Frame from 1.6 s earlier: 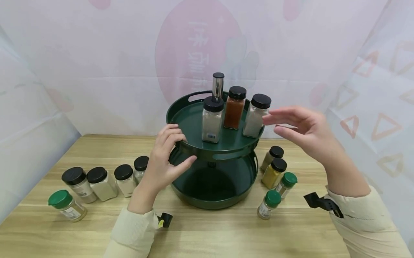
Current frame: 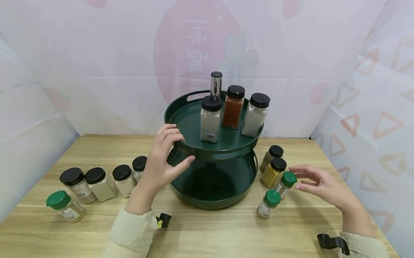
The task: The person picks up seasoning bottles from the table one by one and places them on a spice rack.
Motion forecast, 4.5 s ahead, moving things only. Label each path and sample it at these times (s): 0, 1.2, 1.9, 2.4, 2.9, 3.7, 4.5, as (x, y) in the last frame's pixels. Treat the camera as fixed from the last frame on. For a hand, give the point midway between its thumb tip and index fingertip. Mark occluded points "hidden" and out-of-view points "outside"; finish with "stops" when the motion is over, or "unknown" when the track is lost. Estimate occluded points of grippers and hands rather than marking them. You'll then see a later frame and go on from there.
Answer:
green-lidded jar of brown spice: (285, 184) (284, 187) (286, 185) (288, 181) (291, 178) (291, 173) (287, 163)
right hand: (287, 177) (280, 186) (280, 184) (283, 179) (284, 175) (287, 168) (280, 162)

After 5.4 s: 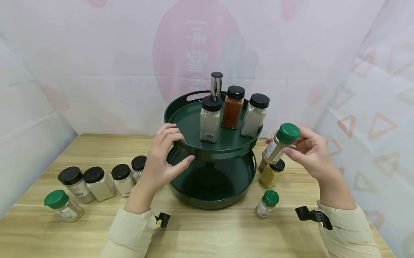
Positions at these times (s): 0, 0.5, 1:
green-lidded jar of brown spice: (280, 143) (276, 130) (262, 117)
right hand: (272, 141) (267, 127) (256, 114)

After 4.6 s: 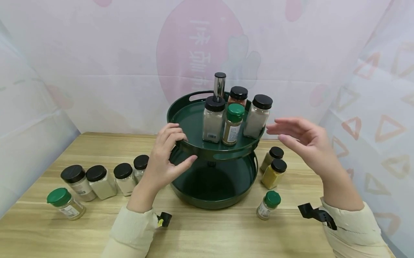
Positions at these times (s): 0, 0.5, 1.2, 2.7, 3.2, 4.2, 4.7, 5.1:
green-lidded jar of beige spice: (268, 205) (268, 205) (268, 205) (268, 205) (269, 202) (271, 192) (270, 188) (269, 180)
right hand: (270, 131) (276, 153) (272, 183) (261, 204) (262, 200) (263, 190) (262, 186) (261, 178)

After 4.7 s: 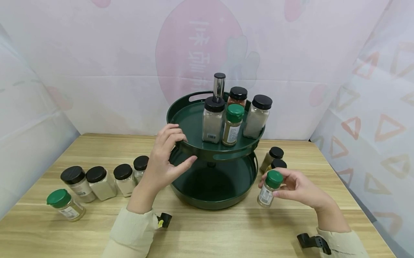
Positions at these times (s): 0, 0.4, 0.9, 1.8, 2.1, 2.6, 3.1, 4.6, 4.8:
green-lidded jar of beige spice: (270, 188) (269, 181) (269, 168) (270, 132) (265, 124) (259, 120) (252, 125) (249, 131) (249, 131)
right hand: (262, 186) (261, 178) (260, 164) (262, 128) (258, 120) (251, 116) (245, 123) (254, 129) (268, 130)

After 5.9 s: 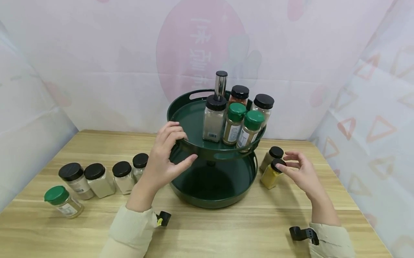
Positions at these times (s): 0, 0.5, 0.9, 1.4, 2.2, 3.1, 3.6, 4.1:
black-lidded jar of yellow spice: (272, 173) (272, 173) (272, 176) (273, 179) (276, 171) (287, 155) (286, 149) (275, 151)
right hand: (276, 158) (269, 169) (266, 173) (266, 174) (268, 168) (277, 151) (275, 146) (269, 147)

